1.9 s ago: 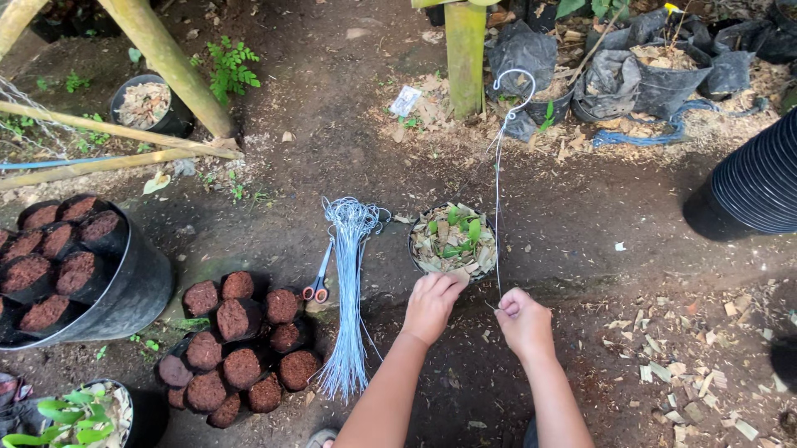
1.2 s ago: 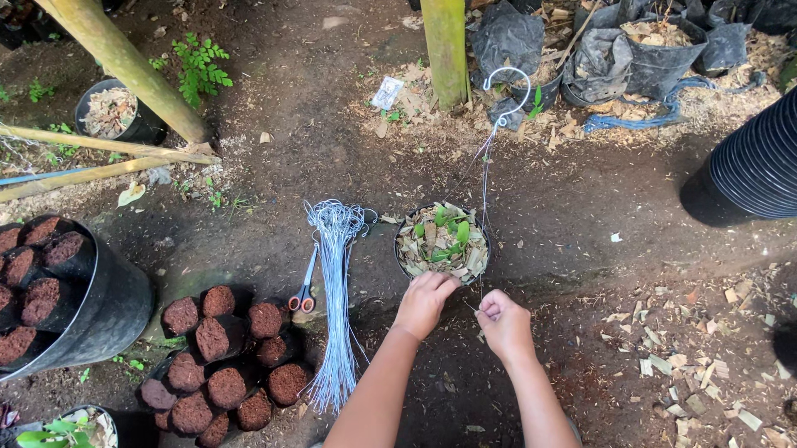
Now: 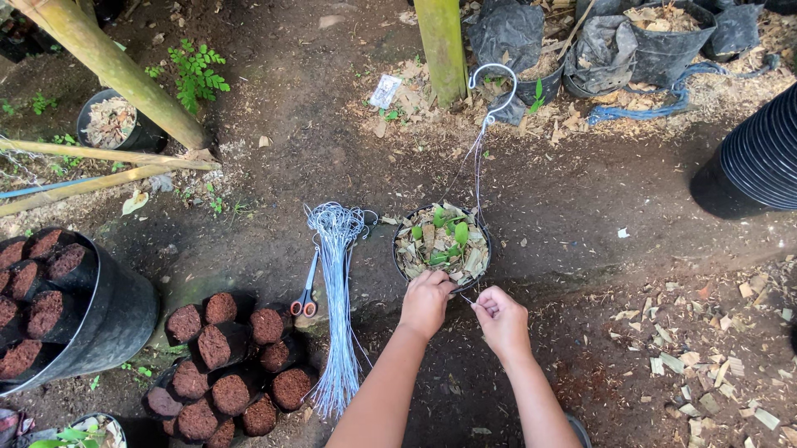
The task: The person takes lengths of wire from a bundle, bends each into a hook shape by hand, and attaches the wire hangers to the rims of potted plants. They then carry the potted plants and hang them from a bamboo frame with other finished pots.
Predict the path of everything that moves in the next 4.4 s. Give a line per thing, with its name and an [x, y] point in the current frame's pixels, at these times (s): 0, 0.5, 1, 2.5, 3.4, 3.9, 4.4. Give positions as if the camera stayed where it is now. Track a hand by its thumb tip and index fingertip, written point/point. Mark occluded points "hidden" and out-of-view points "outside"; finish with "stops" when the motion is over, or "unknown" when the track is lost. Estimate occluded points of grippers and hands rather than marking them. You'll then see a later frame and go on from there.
right hand: [474, 303]/[480, 303] [475, 303]/[480, 301] [472, 302]/[478, 303] [468, 299]/[463, 292] [462, 295]/[460, 290] [459, 291]/[458, 286] [452, 287]/[455, 284]

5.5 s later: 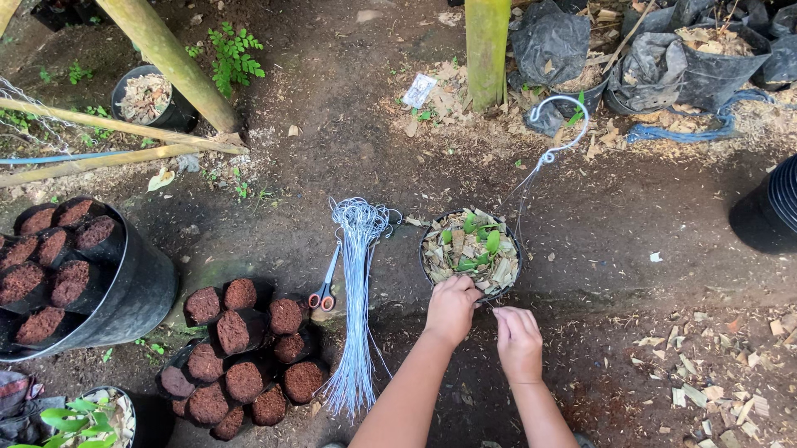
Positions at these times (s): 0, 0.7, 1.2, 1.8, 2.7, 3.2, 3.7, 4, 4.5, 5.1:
wire hanger with hook: [536, 172] [535, 169] [535, 145] [531, 148] [527, 137] [528, 139] [535, 147] [535, 141] [529, 136] [536, 135]
left hand: [473, 303]/[481, 296] [475, 305]/[482, 297] [483, 300]/[486, 290] [491, 303]/[484, 290] stops
right hand: [499, 315]/[498, 310] [493, 311]/[492, 307] [497, 300]/[497, 294] [499, 298]/[501, 295] [499, 293]/[501, 288] [500, 294]/[504, 290] [501, 296]/[505, 295] [500, 295]/[502, 292] [498, 287]/[495, 280] [500, 296]/[499, 289]

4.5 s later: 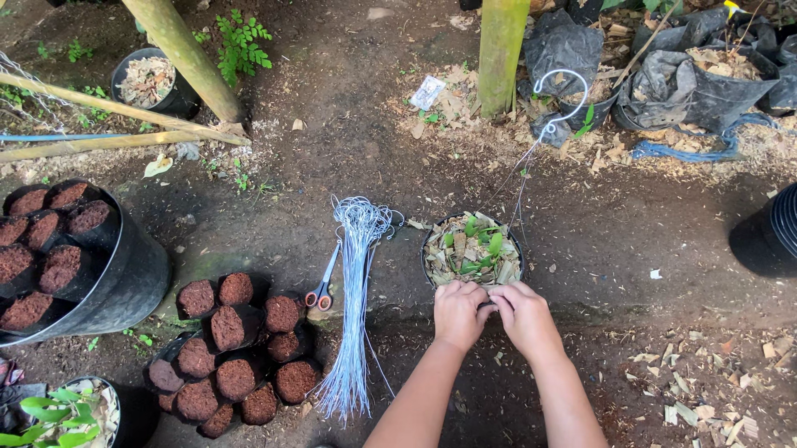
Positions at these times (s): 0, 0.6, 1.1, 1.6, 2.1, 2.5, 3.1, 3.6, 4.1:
left hand: [493, 310]/[486, 303] [491, 310]/[487, 302] [489, 311]/[485, 308] [490, 315]/[484, 309] [482, 315]/[484, 308] [482, 319]/[485, 309] [483, 326]/[487, 308] [500, 318]/[495, 307] [492, 312]/[490, 306]
right hand: [495, 298]/[493, 290] [496, 307]/[496, 299] [491, 330]/[493, 326] [492, 322]/[497, 317] [488, 320]/[492, 317] [490, 317]/[493, 313] [507, 352]/[510, 339] [540, 307]/[525, 294] [520, 303]/[495, 294]

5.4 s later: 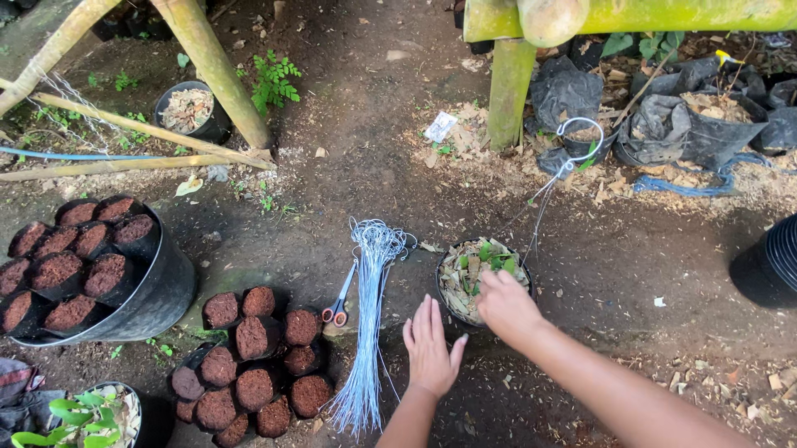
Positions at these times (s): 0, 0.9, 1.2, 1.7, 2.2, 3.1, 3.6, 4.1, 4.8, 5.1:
wire hanger with hook: [554, 182] [554, 182] [554, 182] [554, 182] [554, 182] [554, 182] [554, 182] [554, 182] [554, 182] [535, 180]
left hand: [464, 336]/[431, 299] [485, 327]/[449, 289] [475, 333]/[443, 295] [476, 328]/[434, 276] [469, 337]/[442, 275] [459, 345]/[454, 290] [476, 356]/[457, 299] [466, 344]/[458, 287] [446, 281]/[449, 291] [468, 312]/[468, 316]
right hand: [490, 309]/[491, 303] [482, 275]/[475, 268] [460, 299]/[456, 287] [456, 289]/[455, 272] [463, 304]/[455, 300] [489, 332]/[489, 328] [539, 323]/[517, 313] [534, 333]/[496, 317] [517, 286]/[510, 275] [539, 255]/[536, 252]

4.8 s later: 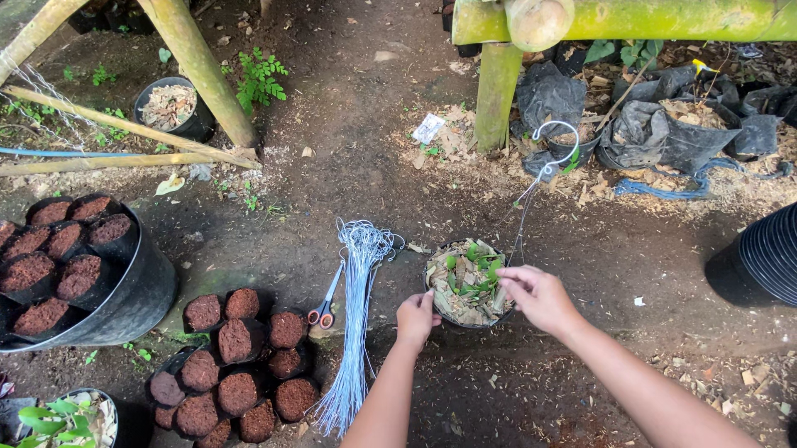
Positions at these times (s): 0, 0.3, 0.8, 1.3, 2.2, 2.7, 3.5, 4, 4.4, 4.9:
black pot with green seedlings and wood chips: [470, 284] [478, 289] [479, 287] [480, 287] [480, 287] [480, 287] [480, 287] [480, 287] [480, 287] [473, 320]
wire hanger with hook: [536, 184] [524, 180] [500, 179] [491, 180] [491, 180] [491, 180] [491, 180] [491, 180] [500, 198] [548, 216]
left hand: [435, 281]/[438, 291] [457, 312]/[457, 316] [493, 320]/[487, 320] [429, 331]/[441, 290] [446, 327]/[455, 298] [438, 339]/[449, 293] [439, 337]/[447, 294] [444, 329]/[450, 284] [435, 341]/[437, 291] [443, 328]/[446, 278]
right hand: [506, 285]/[498, 274] [527, 254]/[524, 252] [502, 323]/[484, 313] [494, 339]/[464, 318] [502, 333]/[484, 325] [499, 341]/[475, 328] [533, 328]/[509, 312] [522, 164]/[529, 135] [492, 165]/[486, 173] [633, 182]/[611, 197]

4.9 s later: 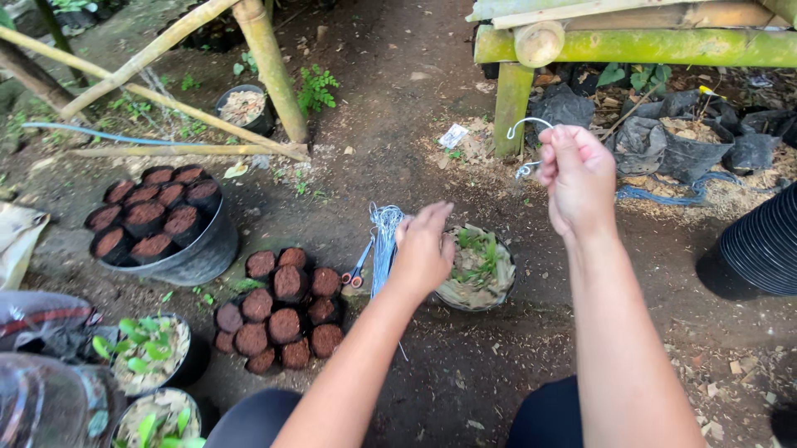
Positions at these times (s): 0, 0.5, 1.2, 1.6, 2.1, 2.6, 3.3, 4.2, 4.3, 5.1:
black pot with green seedlings and wood chips: [473, 268] [455, 332] [458, 290] [450, 290] [452, 283] [437, 275] [435, 286] [438, 289] [446, 290] [458, 300]
wire hanger with hook: [523, 172] [482, 223] [482, 217] [480, 203] [465, 180] [459, 179] [444, 203] [451, 199] [452, 207] [484, 193]
left hand: [445, 240]/[448, 207] [485, 240]/[479, 231] [461, 198]/[482, 206] [453, 187]/[463, 191] [462, 192]/[462, 183] [460, 171]/[463, 163] [446, 171]/[452, 164] [450, 183]/[457, 176] [453, 185]/[462, 178] [480, 200]/[477, 194]
right hand: [556, 130]/[544, 140] [485, 179]/[480, 189] [488, 169]/[482, 177] [495, 157]/[487, 160] [484, 180]/[470, 156] [465, 213]/[458, 202] [443, 231]/[441, 229] [462, 198]/[456, 190] [471, 196]/[464, 187] [503, 185]/[499, 175]

